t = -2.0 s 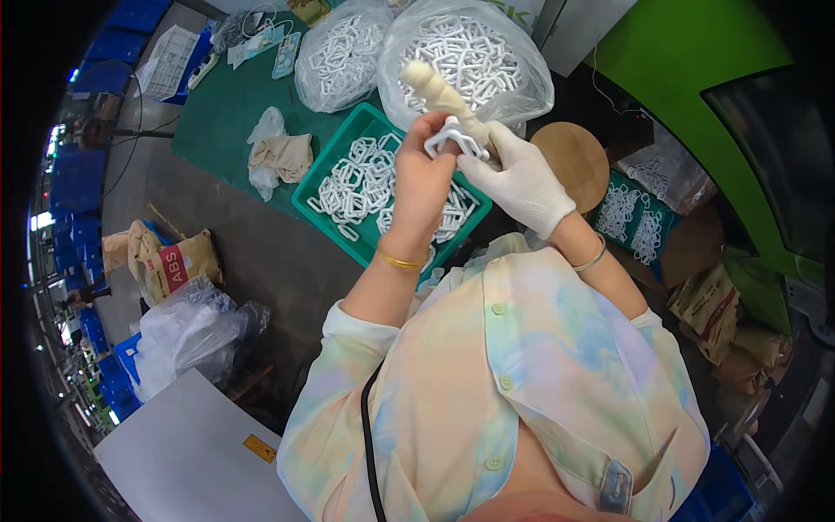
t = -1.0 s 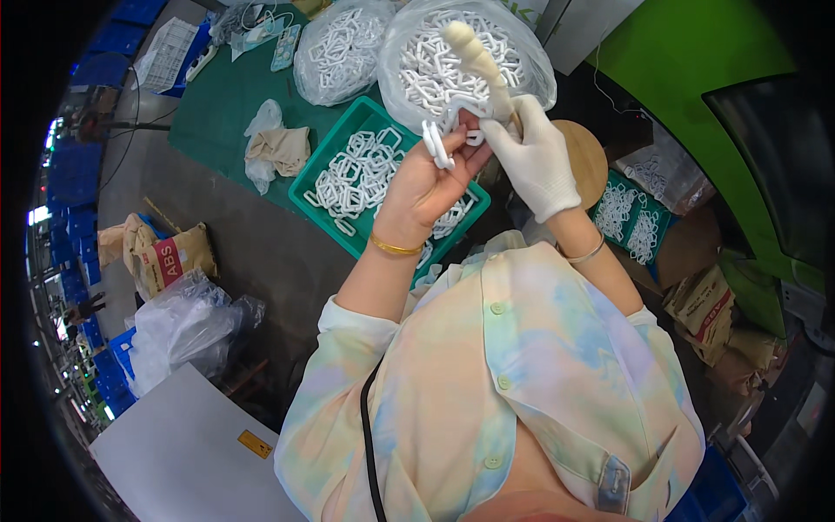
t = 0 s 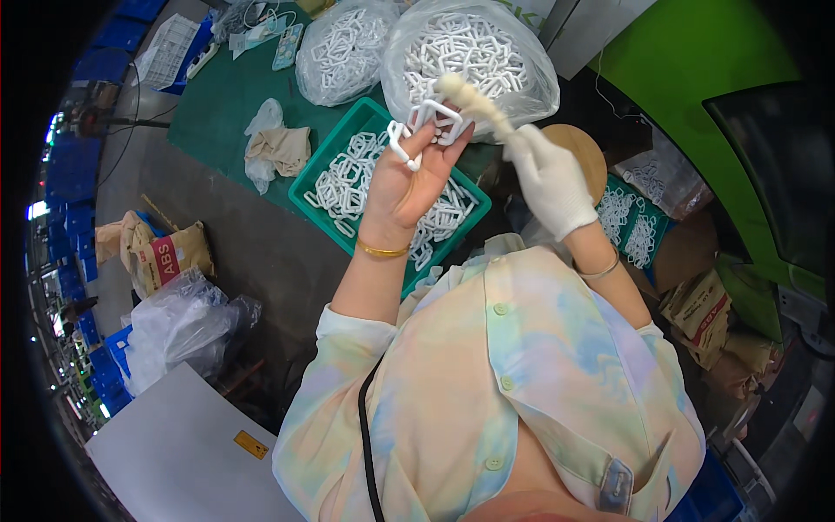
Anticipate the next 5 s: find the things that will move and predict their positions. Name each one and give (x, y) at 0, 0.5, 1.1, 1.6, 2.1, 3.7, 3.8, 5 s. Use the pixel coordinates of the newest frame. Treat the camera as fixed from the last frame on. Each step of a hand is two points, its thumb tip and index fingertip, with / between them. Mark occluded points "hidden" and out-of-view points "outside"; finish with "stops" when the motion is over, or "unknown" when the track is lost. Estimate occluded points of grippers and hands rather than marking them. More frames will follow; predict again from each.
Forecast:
cream tape-wrapped hand tool: (488, 112) (568, 79) (588, 79) (586, 83) (587, 80) (578, 87) (578, 87) (452, 140)
bunch of white plastic rings: (425, 130) (418, 81) (432, 11) hidden hidden hidden hidden hidden
bunch of white plastic rings: hidden hidden hidden hidden hidden (420, 185) (420, 186) (413, 137)
left hand: (430, 122)/(438, 93) (420, 80)/(437, 50) (464, 10)/outside (484, 87)/(499, 71) (499, 74)/(498, 52) (425, 193)/(421, 184) (423, 191)/(419, 182) (418, 141)/(419, 126)
right hand: (515, 139)/(517, 148) (577, 111)/(572, 124) (596, 112)/(587, 125) (594, 116)/(586, 127) (595, 114)/(586, 127) (585, 121)/(578, 136) (585, 121)/(578, 136) (478, 166)/(479, 172)

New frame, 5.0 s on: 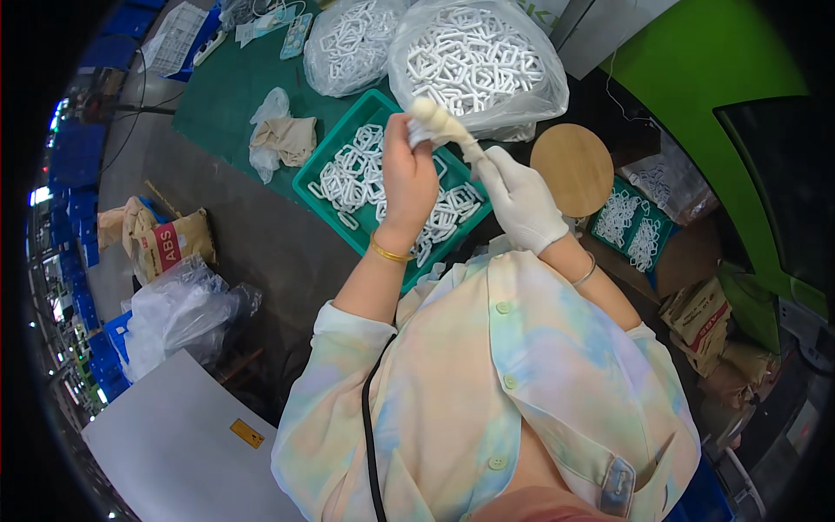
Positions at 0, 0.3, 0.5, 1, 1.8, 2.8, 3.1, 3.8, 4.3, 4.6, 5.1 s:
cream tape-wrapped hand tool: (459, 136) (482, 97) (473, 106) (482, 110) (471, 116) (602, 85) (593, 80) (596, 84) (597, 88) (587, 85) (581, 90)
bunch of white plastic rings: (420, 132) (462, 131) (464, 138) (441, 127) (440, 129) hidden hidden hidden hidden hidden hidden
left hand: (425, 135)/(427, 120) (456, 129)/(466, 115) (468, 135)/(470, 118) (443, 115)/(464, 109) (437, 113)/(458, 97) (462, 10)/outside (476, 95)/(490, 78) (444, 68)/(443, 49) (419, 66)/(419, 57) (417, 159)/(415, 149) (424, 182)/(428, 174)
right hand: (485, 164)/(486, 169) (483, 144)/(497, 147) (481, 145)/(496, 150) (490, 156)/(494, 149) (505, 139)/(506, 146) (608, 118)/(595, 128) (601, 113)/(588, 124) (605, 121)/(592, 131) (605, 124)/(592, 134) (597, 122)/(584, 133) (593, 126)/(581, 136)

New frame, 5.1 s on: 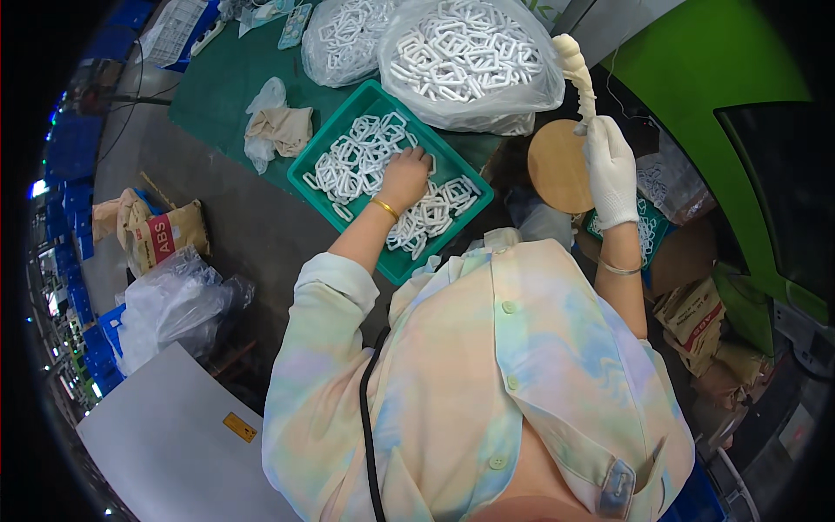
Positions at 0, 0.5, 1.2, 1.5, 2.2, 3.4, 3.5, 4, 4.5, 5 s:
cream tape-wrapped hand tool: (582, 84) (568, 77) (565, 75) (565, 80) (518, 95) (468, 92) (473, 110) (454, 93) (500, 63) (548, 70)
bunch of white plastic rings: hidden (387, 139) (381, 142) (414, 153) (404, 140) (463, 128) (452, 127) (445, 123) (461, 111) (452, 100)
left hand: (420, 174)/(424, 166) (394, 140)/(387, 131) (387, 143)/(384, 136) (416, 154)/(417, 140) (406, 146)/(404, 131) (464, 128)/(469, 115) (458, 112)/(469, 107) (473, 105)/(497, 91) (463, 105)/(481, 90) (442, 92)/(457, 68)
right hand: (593, 120)/(580, 130) (581, 115)/(571, 125) (579, 114)/(567, 126) (578, 117)/(568, 129) (543, 133)/(536, 144) (486, 143)/(492, 140) (497, 145)/(500, 146) (481, 135)/(482, 126) (488, 129)/(517, 119) (558, 113)/(552, 124)

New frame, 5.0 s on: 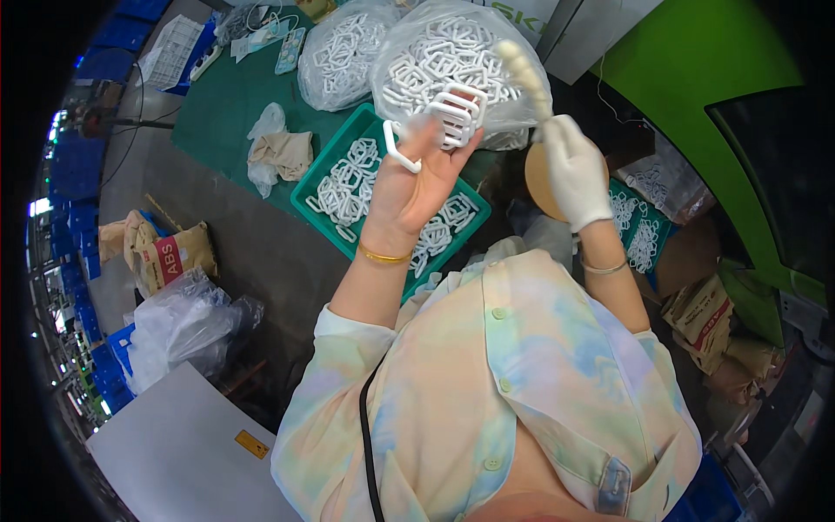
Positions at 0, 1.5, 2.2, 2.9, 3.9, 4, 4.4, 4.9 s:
cream tape-wrapped hand tool: (534, 86) (569, 87) (569, 85) (443, 143) (455, 161) (480, 117) (517, 63) (474, 82)
bunch of white plastic rings: hidden hidden (386, 171) (419, 148) (428, 127) (438, 141) (451, 136) (455, 137)
left hand: (431, 118)/(444, 92) (415, 219)/(411, 205) (390, 180)/(390, 172) (402, 144)/(416, 117) (438, 125)/(457, 118) (445, 125)/(463, 117) (456, 129)/(472, 109) (460, 130)/(473, 107)
right hand: (546, 128)/(541, 139) (578, 123)/(567, 136) (576, 125)/(566, 137) (475, 175)/(475, 181) (487, 180)/(496, 183) (494, 161)/(501, 162) (491, 128)/(507, 112) (475, 146)/(500, 127)

